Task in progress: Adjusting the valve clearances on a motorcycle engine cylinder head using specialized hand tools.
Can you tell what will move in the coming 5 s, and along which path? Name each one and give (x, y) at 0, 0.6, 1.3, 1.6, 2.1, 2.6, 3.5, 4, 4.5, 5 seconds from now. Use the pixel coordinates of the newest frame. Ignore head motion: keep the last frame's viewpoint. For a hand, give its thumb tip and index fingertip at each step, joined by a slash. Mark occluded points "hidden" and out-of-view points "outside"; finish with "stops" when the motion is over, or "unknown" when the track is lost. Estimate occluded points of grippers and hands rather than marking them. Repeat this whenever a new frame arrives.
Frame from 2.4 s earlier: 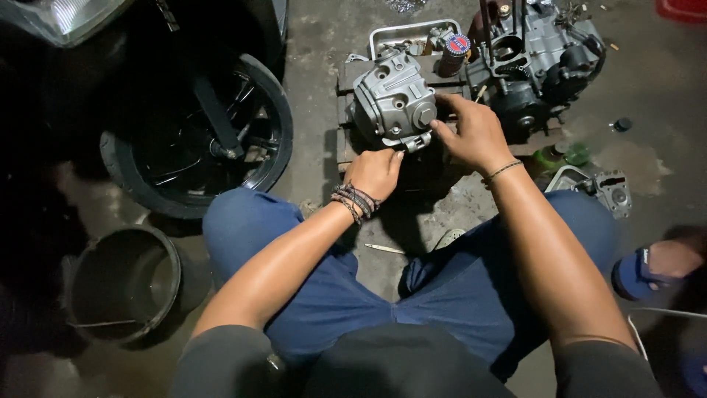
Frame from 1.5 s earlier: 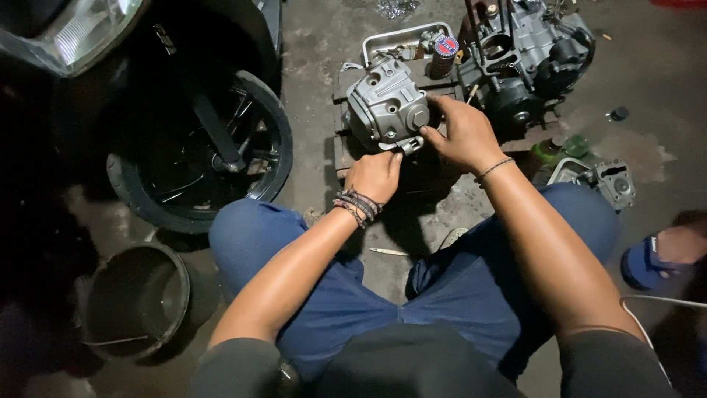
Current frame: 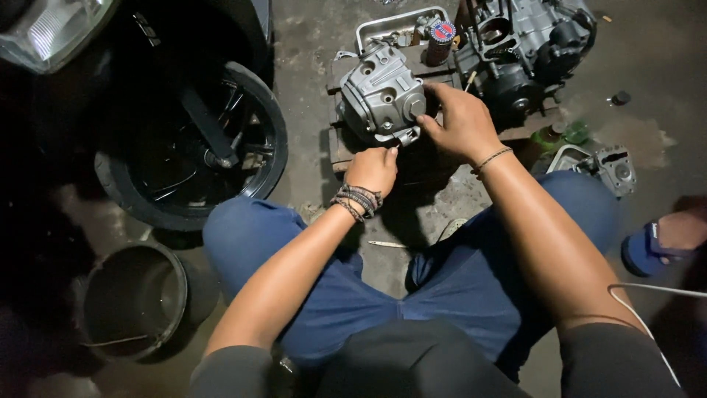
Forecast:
left hand: (391, 148)/(389, 172) (394, 150)/(384, 160) (395, 148)/(394, 168) (392, 150)/(380, 157) (394, 149)/(383, 153) (397, 145)/(386, 163) (394, 150)/(379, 162) (397, 150)/(382, 168) stops

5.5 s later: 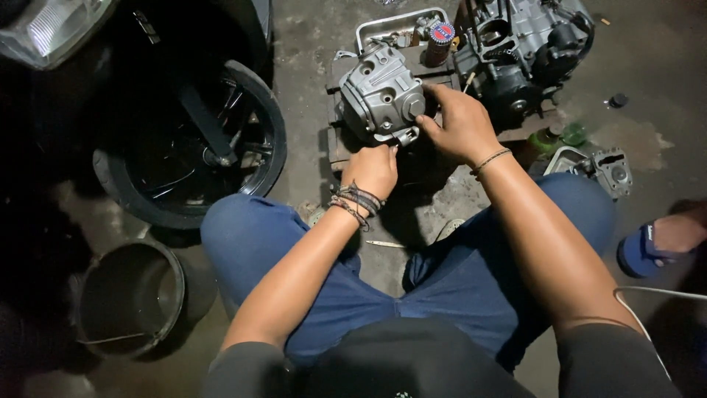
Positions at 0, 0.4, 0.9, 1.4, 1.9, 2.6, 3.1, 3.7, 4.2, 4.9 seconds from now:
left hand: (393, 149)/(385, 170) (388, 150)/(378, 165) (390, 153)/(383, 169) (394, 150)/(394, 165) (390, 152)/(385, 167) (386, 156)/(382, 161) (391, 155)/(393, 143) (376, 153)/(383, 142) (384, 158)/(390, 156) (388, 156)/(393, 154)

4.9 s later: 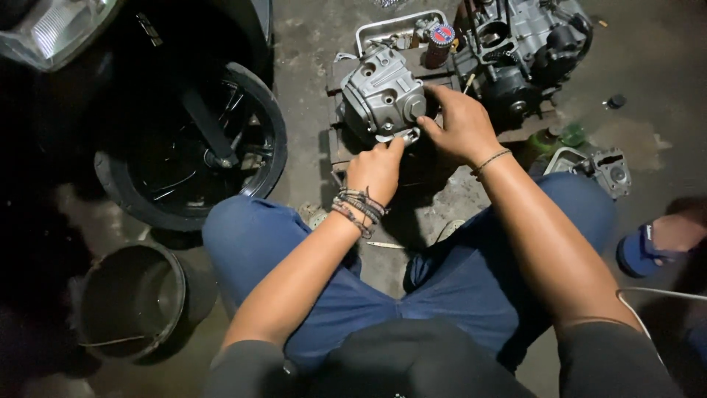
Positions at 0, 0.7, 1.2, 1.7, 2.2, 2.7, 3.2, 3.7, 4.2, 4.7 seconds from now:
left hand: (388, 157)/(393, 154) (390, 158)/(395, 149) (392, 157)/(397, 150) (392, 162)/(395, 153) (396, 156)/(393, 153) (393, 155)/(391, 151) (402, 152)/(400, 149) (396, 158)/(394, 154) (400, 152)/(399, 148) (400, 151)/(399, 147)

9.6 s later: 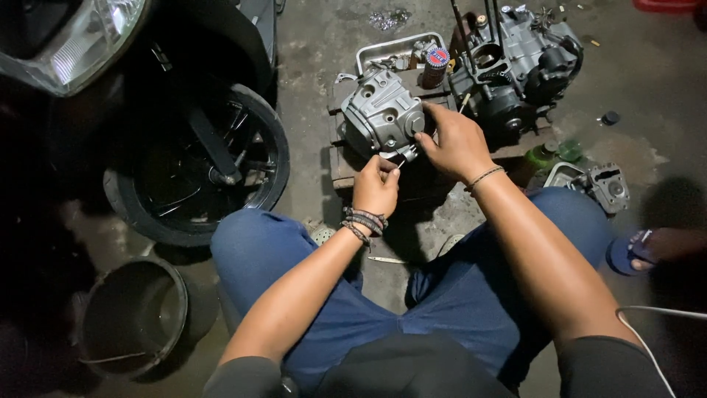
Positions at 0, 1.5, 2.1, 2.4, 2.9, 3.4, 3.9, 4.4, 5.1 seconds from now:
right hand: (421, 140)/(427, 109) (422, 139)/(427, 108) (423, 139)/(427, 107) (424, 139)/(429, 108) (424, 140)/(429, 109) (423, 139)/(428, 108) (426, 136)/(432, 104) (427, 135)/(431, 103) (432, 122)/(435, 100)

